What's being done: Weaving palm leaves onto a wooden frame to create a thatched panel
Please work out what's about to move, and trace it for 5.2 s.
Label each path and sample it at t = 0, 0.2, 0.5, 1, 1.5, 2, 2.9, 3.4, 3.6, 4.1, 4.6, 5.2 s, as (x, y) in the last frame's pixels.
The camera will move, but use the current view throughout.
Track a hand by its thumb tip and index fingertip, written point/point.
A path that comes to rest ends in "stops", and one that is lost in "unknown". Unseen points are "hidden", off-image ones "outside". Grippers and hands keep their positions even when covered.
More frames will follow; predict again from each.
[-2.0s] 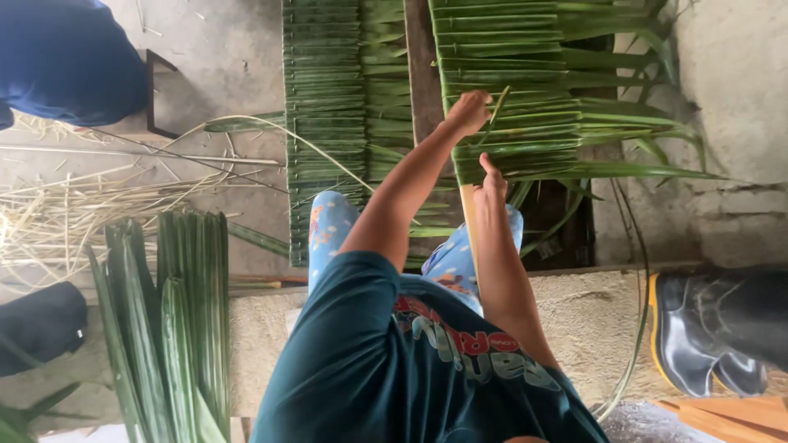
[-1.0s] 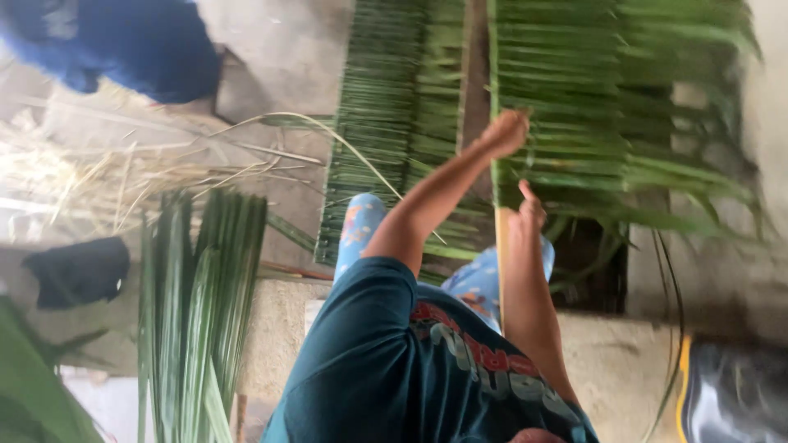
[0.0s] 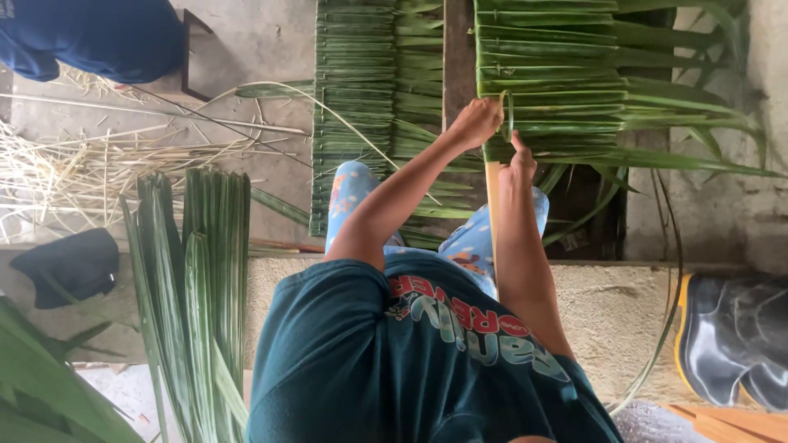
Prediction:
palm thatch panel on a wooden slat: (548, 81) (550, 81) (553, 79) (554, 85) (552, 119) (554, 124) (546, 86) (551, 79) (553, 75) (558, 61) (554, 106) (548, 117)
thin stitching strip: (510, 106) (512, 104) (512, 100) (511, 108) (500, 109) (499, 112) (518, 126) (520, 126) (525, 110) (518, 112) (512, 101) (506, 102)
left hand: (498, 116)/(498, 124) (500, 122)/(495, 126) (501, 121)/(499, 125) (504, 121)/(502, 125) (493, 95)/(497, 97) (492, 102)/(498, 98) (502, 118)/(504, 119) (505, 119)/(502, 117) (481, 132)/(483, 130) (479, 172)/(483, 171) (466, 126)/(473, 122) (483, 139)/(488, 130)
right hand: (514, 126)/(515, 137) (517, 127)/(519, 138) (518, 127)/(521, 137) (518, 126)/(523, 142) (518, 117)/(513, 124) (517, 117)/(513, 123) (504, 122)/(509, 124) (512, 117)/(514, 129) (510, 124)/(512, 113) (515, 103)/(523, 117) (518, 109)/(510, 106) (516, 110)/(516, 108)

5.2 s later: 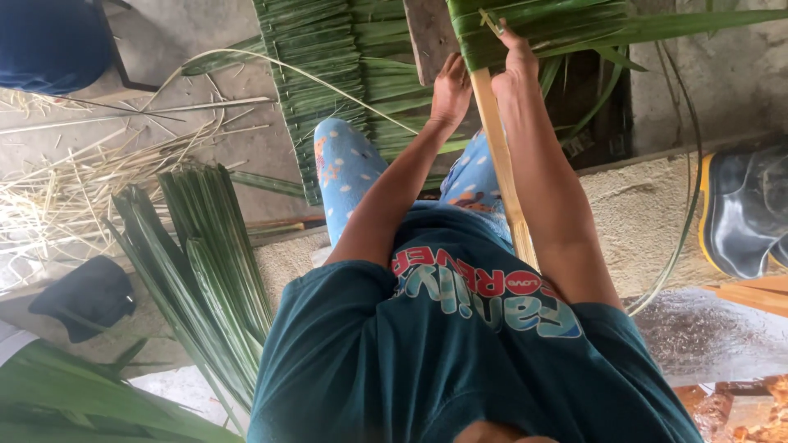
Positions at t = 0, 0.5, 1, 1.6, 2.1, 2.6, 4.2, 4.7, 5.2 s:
palm thatch panel on a wooden slat: (542, 25) (545, 21) outside outside outside (523, 20) (538, 48) (559, 47) (554, 37)
thin stitching strip: (489, 21) (494, 21) (478, 54) (426, 108) (422, 84) hidden hidden hidden (511, 44)
left hand: (471, 73)/(474, 62) (477, 68)/(479, 63) (464, 73)/(466, 69) (484, 55)/(480, 39) (496, 89)/(498, 84) (539, 148)/(536, 138) unknown
right hand: (502, 26)/(502, 24) (500, 31)/(501, 37) (497, 35)/(504, 55) (480, 42)/(487, 25) (474, 34)/(503, 9) (498, 9)/(492, 24) (541, 28)/(529, 21) (667, 5)/outside (576, 19)/(555, 12)

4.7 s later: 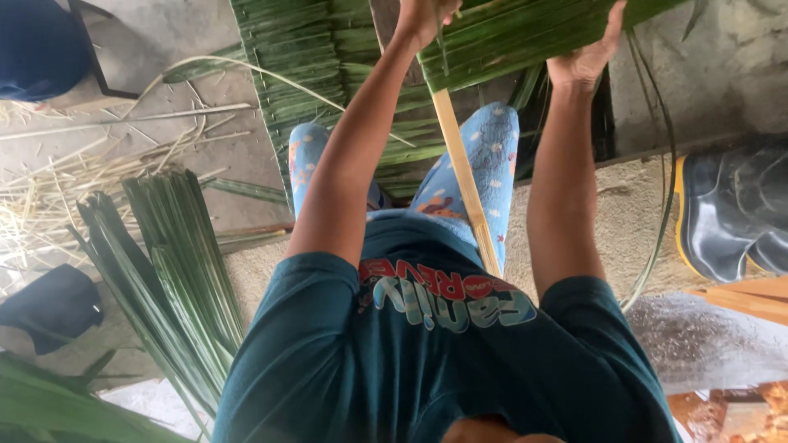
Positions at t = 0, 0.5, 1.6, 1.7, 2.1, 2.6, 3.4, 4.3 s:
palm thatch panel on a wooden slat: (511, 34) (506, 26) (483, 1) outside outside outside stops
thin stitching strip: hidden (467, 32) (463, 6) stops
right hand: (623, 5)/outside (541, 20)/(522, 13) (485, 130)/(482, 152) (489, 135)/(485, 158) (471, 108)/(468, 131) (527, 101)/(493, 100) (498, 100)/(493, 94) (500, 78)/(489, 86)

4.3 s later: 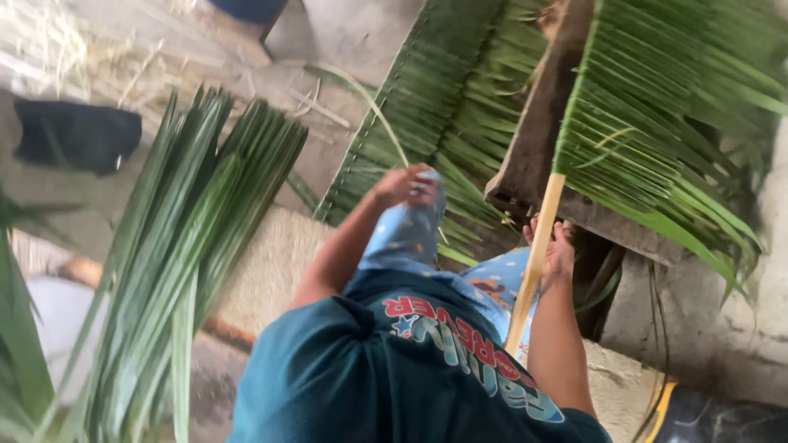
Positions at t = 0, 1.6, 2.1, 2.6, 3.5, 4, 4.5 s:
long green palm leaf: hidden hidden hidden hidden (421, 167) (410, 174) (400, 192)
narrow green palm leaf: hidden hidden hidden hidden (395, 184) (382, 198) (324, 191)
right hand: (562, 224)/(551, 224) (569, 189)/(546, 186) (582, 200)/(563, 190) (621, 212)/(610, 209) (445, 158)/(451, 130) (434, 157)/(444, 135) (436, 172)/(428, 143)

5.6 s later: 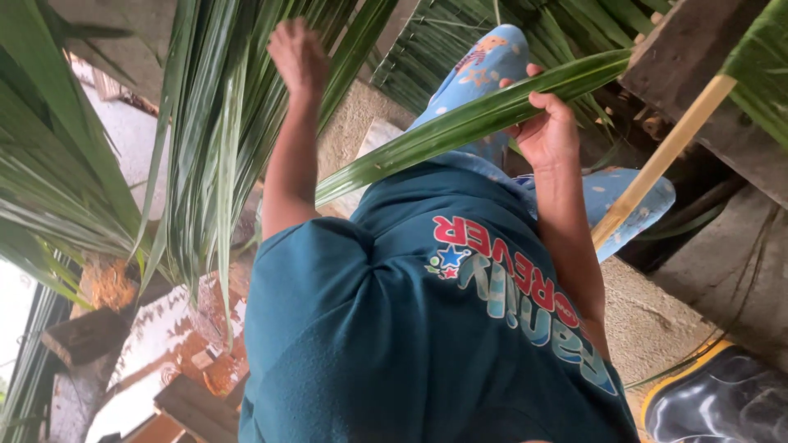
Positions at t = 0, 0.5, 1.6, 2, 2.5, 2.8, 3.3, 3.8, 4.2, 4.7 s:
long green palm leaf: (474, 119) (478, 120) (476, 120) (472, 121) (469, 115) (551, 67) (589, 85) (586, 141) (585, 144) (604, 139)
long green palm leaf: hidden hidden hidden (231, 44) (312, 56) (373, 64) (502, 83) (581, 98) (606, 76) (622, 100)
left hand: (306, 32)/(303, 21) (269, 18)/(257, 17) (268, 25)/(265, 28) (241, 12)/outside unknown
right hand: (534, 95)/(534, 65) (538, 99)/(537, 70) (541, 95)/(538, 67) (538, 96)/(535, 67) (534, 89)/(531, 57) (639, 65)/(646, 30) (737, 112)/(716, 64) (662, 116)/(670, 122) (686, 120)/(689, 97) (688, 132)/(668, 116)

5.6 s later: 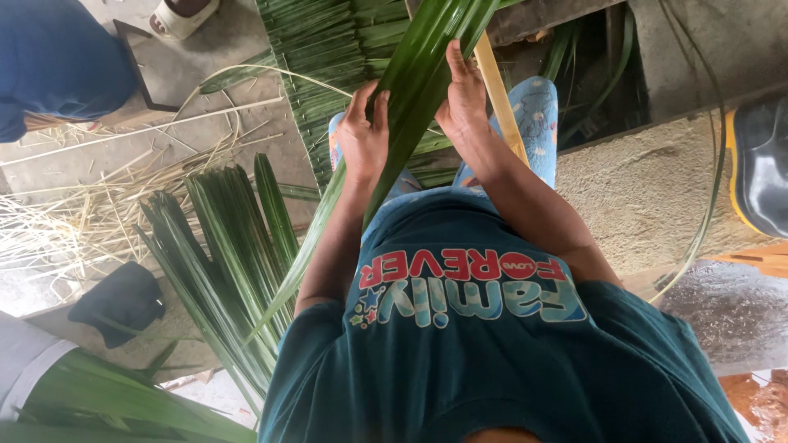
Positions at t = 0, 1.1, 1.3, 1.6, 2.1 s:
long green palm leaf: (419, 111) (421, 104) (418, 103) (406, 82) (404, 74)
long green palm leaf: (396, 89) (396, 87) (396, 87) (373, 86) (384, 68)
left hand: (382, 97)/(376, 85) (382, 97)/(378, 83) (388, 93)/(388, 82) (455, 51)/outside (466, 62)/(458, 21)
right hand: (457, 48)/(445, 48) (436, 55)/(442, 54) (445, 53)/(446, 49) (527, 21)/(518, 13) (539, 10)/(535, 7)

